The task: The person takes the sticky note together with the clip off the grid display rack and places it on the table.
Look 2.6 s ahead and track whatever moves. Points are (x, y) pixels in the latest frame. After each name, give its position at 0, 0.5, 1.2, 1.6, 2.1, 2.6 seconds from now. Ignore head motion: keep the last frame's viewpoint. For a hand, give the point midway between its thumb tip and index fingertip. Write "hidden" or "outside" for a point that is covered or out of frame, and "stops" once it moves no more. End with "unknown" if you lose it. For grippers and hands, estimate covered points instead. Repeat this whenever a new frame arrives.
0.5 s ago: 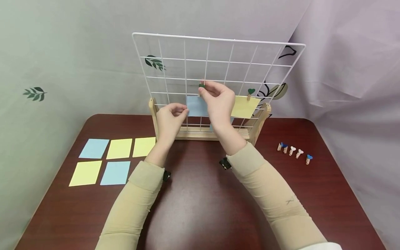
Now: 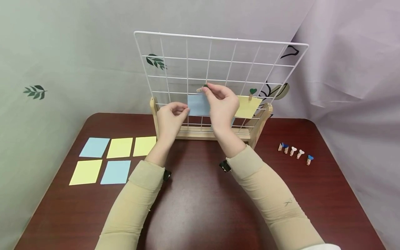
green heart wooden clip: (201, 89) (201, 86) (197, 90) (197, 89) (204, 93) (210, 103)
right hand: (202, 83) (202, 83) (199, 84) (197, 86) (205, 90) (212, 97)

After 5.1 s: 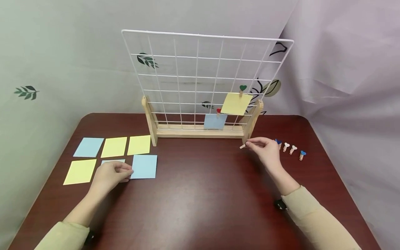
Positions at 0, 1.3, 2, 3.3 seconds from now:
green heart wooden clip: (244, 146) (274, 154) stops
left hand: (126, 174) (121, 174) (118, 167) unknown
right hand: (246, 142) (273, 148) (272, 143) unknown

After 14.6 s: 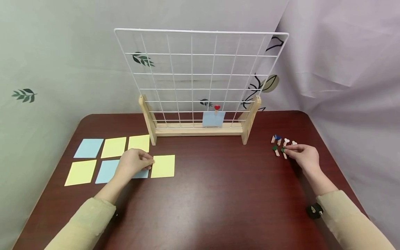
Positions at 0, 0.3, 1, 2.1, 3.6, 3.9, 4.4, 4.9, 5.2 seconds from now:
yellow sticky note: (163, 166) (155, 161) stops
left hand: (148, 163) (146, 161) (162, 147) (195, 126) (200, 115) stops
right hand: (286, 150) (287, 148) (273, 140) (236, 132) (216, 109) (215, 109) (217, 108) (215, 107) (214, 107)

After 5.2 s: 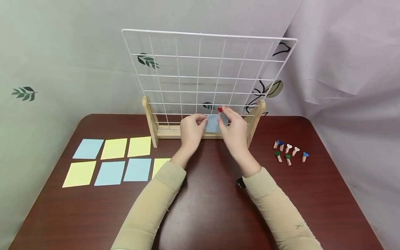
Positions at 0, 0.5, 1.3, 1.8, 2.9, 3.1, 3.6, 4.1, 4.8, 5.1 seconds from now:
blue sticky note: (215, 124) (215, 123) (216, 121) (216, 121) (209, 128) (207, 131) (202, 141) (196, 150) (191, 161) (190, 165)
red heart wooden clip: (220, 112) (220, 113) (219, 113) (220, 112) (223, 115) (225, 118) (230, 128) (238, 134) (252, 145) (259, 148)
left hand: (204, 117) (204, 117) (204, 116) (204, 116) (196, 123) (194, 126) (189, 136) (182, 145) (176, 156) (175, 159)
right hand: (218, 110) (220, 109) (217, 108) (218, 108) (223, 111) (225, 114) (230, 122) (237, 129) (252, 141) (260, 143)

